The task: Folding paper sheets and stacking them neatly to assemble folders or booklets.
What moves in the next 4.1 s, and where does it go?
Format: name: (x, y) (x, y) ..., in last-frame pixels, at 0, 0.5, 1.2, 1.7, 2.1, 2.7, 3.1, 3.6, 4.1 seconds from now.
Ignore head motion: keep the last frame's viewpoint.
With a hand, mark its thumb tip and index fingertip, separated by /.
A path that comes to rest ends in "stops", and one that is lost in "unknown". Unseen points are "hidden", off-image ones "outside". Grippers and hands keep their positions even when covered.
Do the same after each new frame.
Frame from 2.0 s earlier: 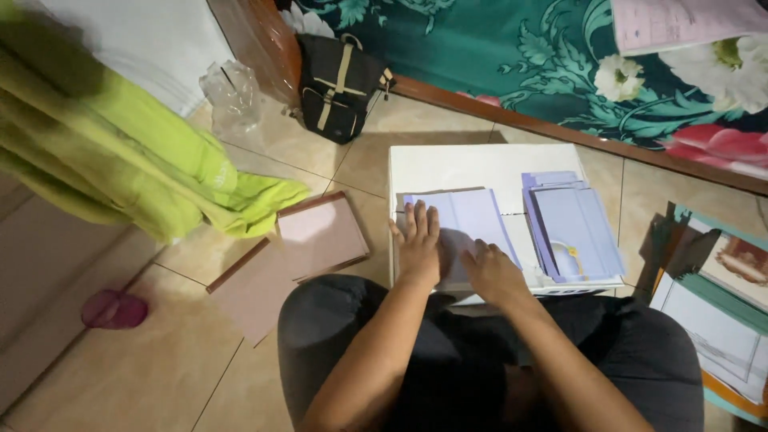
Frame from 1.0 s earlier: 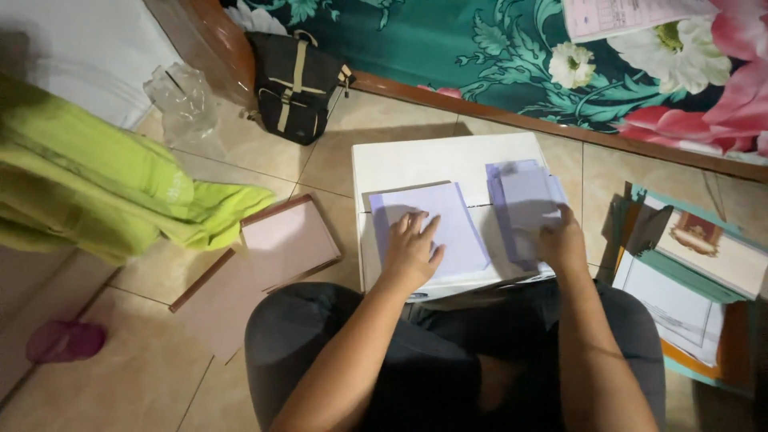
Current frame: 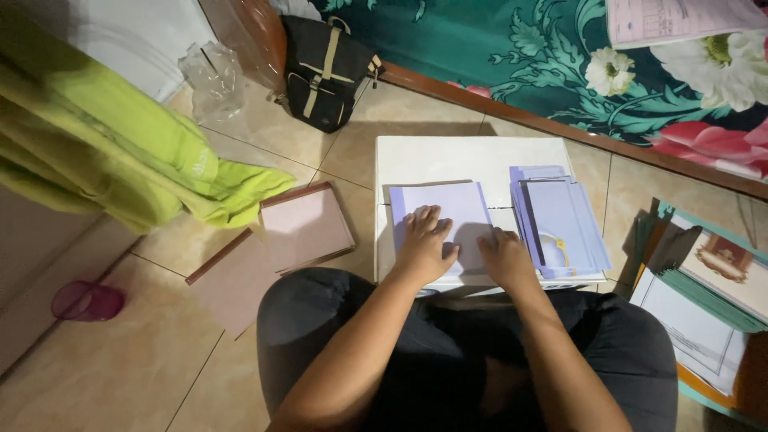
lavender paper sheet: (442, 228) (442, 234) (413, 234) (410, 237) (418, 233) (524, 205) (556, 222) stops
lavender paper sheet: hidden hidden (457, 221) (457, 221) (457, 221) (457, 221) (457, 221) (448, 229) (443, 231)
left hand: (457, 251)/(449, 224) (458, 242)/(450, 227) (437, 237)/(432, 211) (431, 238)/(427, 210) (420, 224)/(385, 207) (470, 232)/(461, 203) (466, 248)/(453, 220) (461, 250)/(451, 220) (457, 241)/(448, 223)
right hand: (479, 239)/(495, 230) (479, 245)/(475, 236) (457, 243)/(446, 216) (443, 282)/(444, 245) (446, 273)/(443, 257) (548, 220)/(559, 192) (507, 229)/(531, 219) (483, 243)/(494, 220) (478, 251)/(490, 230)

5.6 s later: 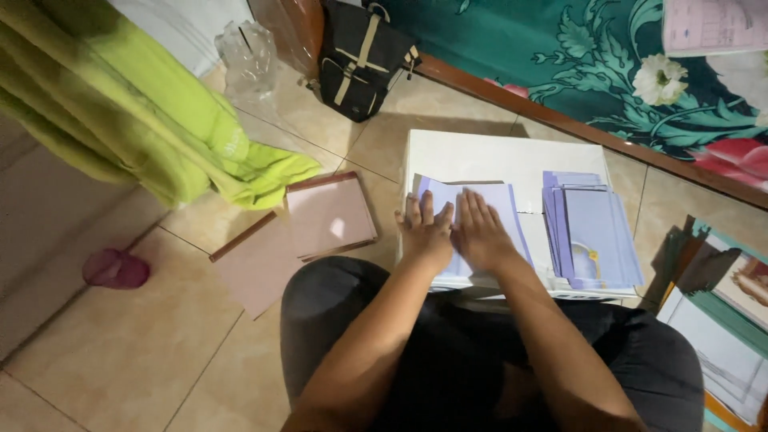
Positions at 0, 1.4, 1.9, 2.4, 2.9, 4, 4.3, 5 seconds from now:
lavender paper sheet: (444, 226) (573, 232) (573, 232) (573, 232) (573, 232) (573, 232) (573, 232) hidden
lavender paper sheet: (502, 214) (470, 221) (459, 219) (444, 224) (454, 220) (480, 233) (483, 212) (610, 220)
left hand: (447, 233)/(449, 207) (492, 243)/(477, 214) (456, 225)/(438, 167) (461, 234)/(457, 203) (464, 228)/(462, 200) (477, 222)/(452, 200) (461, 212)/(456, 201) (507, 248)/(491, 215)
right hand: (456, 228)/(463, 195) (504, 241)/(520, 230) (483, 258)/(473, 239) (466, 207)/(464, 182) (482, 276)/(481, 251) (514, 266)/(511, 254) (500, 258)/(500, 245) (567, 218)/(589, 213)

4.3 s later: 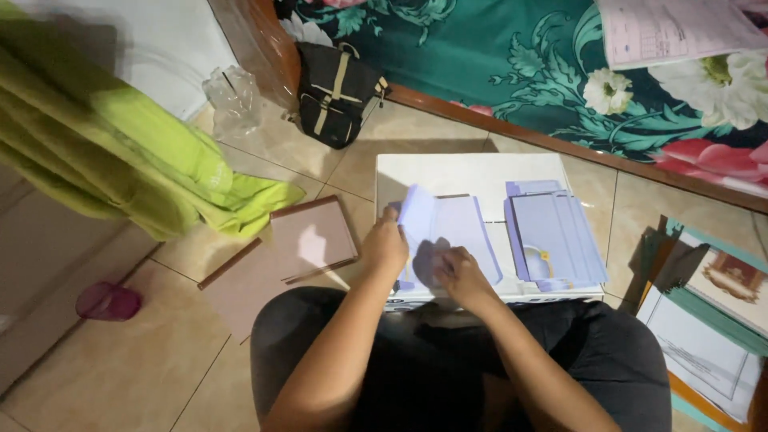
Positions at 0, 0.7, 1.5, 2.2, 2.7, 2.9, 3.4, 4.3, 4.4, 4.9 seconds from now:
lavender paper sheet: (418, 228) (544, 221) (540, 226) (540, 226) (540, 226) (540, 226) (540, 226) hidden hidden hidden
lavender paper sheet: (466, 230) (466, 230) (407, 239) (402, 238) (390, 247) (382, 248) (384, 243) (524, 229) stops
lavender paper sheet: hidden hidden (407, 228) (407, 228) (407, 228) (407, 228) (407, 228) (407, 228) (398, 240) (371, 244)
left hand: (398, 230)/(395, 220) (443, 260)/(430, 230) (434, 224)/(419, 231) (404, 238)/(386, 211) (403, 243)/(400, 221) (400, 242)/(399, 218) (391, 222)/(360, 207) (437, 259)/(424, 230) (436, 259)/(421, 230) (428, 224)/(426, 229)
right hand: (437, 270)/(439, 258) (506, 224)/(527, 217) (426, 272)/(432, 235) (415, 274)/(426, 254) (408, 226)/(408, 199) (407, 259)/(411, 226) (423, 259)/(428, 245) (493, 233)/(514, 225) (464, 246)/(471, 238) (418, 266)/(424, 248)

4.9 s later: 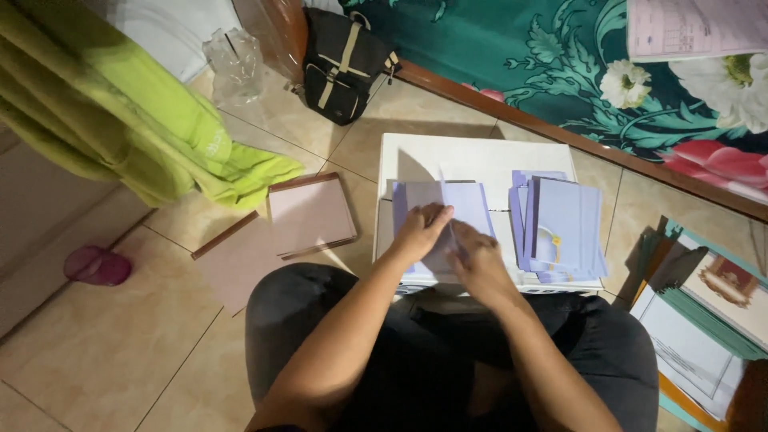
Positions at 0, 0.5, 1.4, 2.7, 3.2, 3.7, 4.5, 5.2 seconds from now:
lavender paper sheet: (432, 224) (416, 228) (418, 227) (548, 227) stops
lavender paper sheet: (470, 209) (470, 209) (470, 209) (451, 216) (442, 223) (441, 214) (421, 225) (425, 213)
left hand: (456, 208)/(450, 214) (431, 227)/(424, 203) (412, 200)/(384, 189) (462, 239)/(454, 210) (461, 224)/(451, 213) (437, 220)/(430, 210) (424, 218)/(418, 192) (411, 204)/(395, 175)
right hand: (443, 251)/(450, 233) (441, 253)/(441, 232) (444, 251)/(449, 234) (485, 240)/(502, 218) (463, 254)/(467, 218) (449, 259)/(451, 229) (436, 272)/(442, 233) (433, 247)/(435, 235)

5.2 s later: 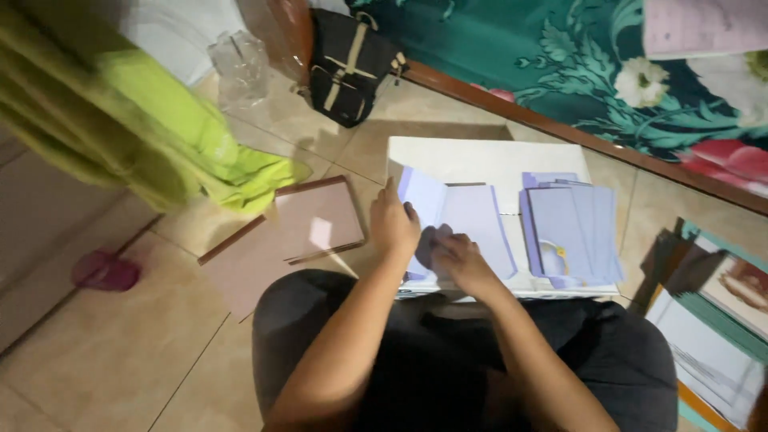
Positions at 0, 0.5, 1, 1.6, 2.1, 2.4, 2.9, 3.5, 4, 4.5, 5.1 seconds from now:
lavender paper sheet: (422, 218) (551, 227) (543, 232) (543, 232) (543, 232) (543, 232) (543, 232) (543, 232) hidden hidden hidden
lavender paper sheet: (475, 221) (475, 221) (455, 227) (421, 230) (412, 231) (418, 230) (424, 228) (433, 210) (540, 230) stops
lavender paper sheet: hidden hidden hidden (459, 222) (459, 222) (459, 222) (459, 222) (459, 222) (459, 222) (440, 232) (428, 242)
left hand: (408, 209)/(393, 180) (470, 250)/(467, 222) (464, 247)/(453, 217) (419, 222)/(405, 181) (428, 227)/(418, 202) (429, 228)/(421, 201) (405, 214)/(383, 196) (419, 209)/(413, 203) (463, 246)/(458, 221) (458, 246)/(451, 214) (460, 211)/(453, 220)
right hand: (431, 253)/(433, 241) (561, 243)/(591, 221) (488, 237)/(499, 220) (452, 270)/(449, 249) (435, 228)/(438, 199) (456, 275)/(458, 264) (416, 271)/(413, 254) (443, 252)/(454, 225) (557, 242)/(576, 224) (490, 240)/(498, 223) (452, 255)/(457, 220)

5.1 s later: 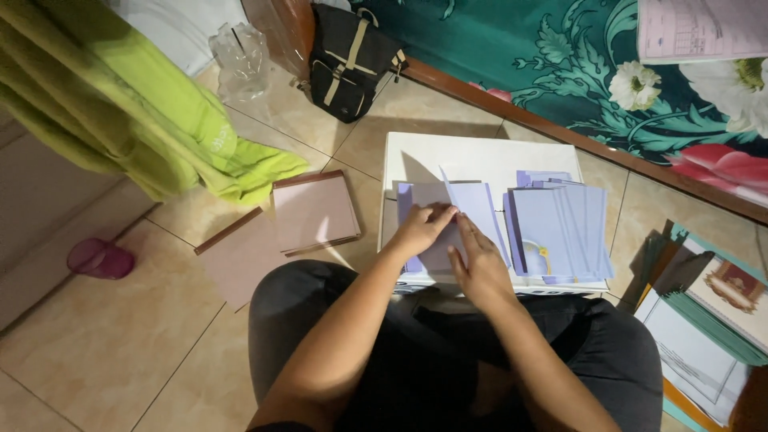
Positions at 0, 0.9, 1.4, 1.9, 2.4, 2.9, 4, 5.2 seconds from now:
lavender paper sheet: (437, 226) (424, 218) (409, 228) (414, 227) (435, 225) (449, 206) (541, 229) (541, 229)
lavender paper sheet: (475, 208) (475, 208) (475, 208) (475, 208) (475, 208) (475, 208) (447, 222) (424, 228)
left hand: (462, 206)/(454, 215) (431, 214)/(408, 180) (431, 222)/(429, 197) (426, 220)/(418, 192) (421, 203)/(393, 194) (435, 200)/(426, 195) (457, 219)/(457, 218) (429, 214)/(405, 186)
right hand: (452, 249)/(458, 214) (454, 248)/(456, 221) (434, 215)/(441, 189) (451, 273)/(460, 265) (461, 255)/(480, 243) (456, 244)/(473, 221) (472, 233)/(471, 221) (481, 252)/(476, 241)

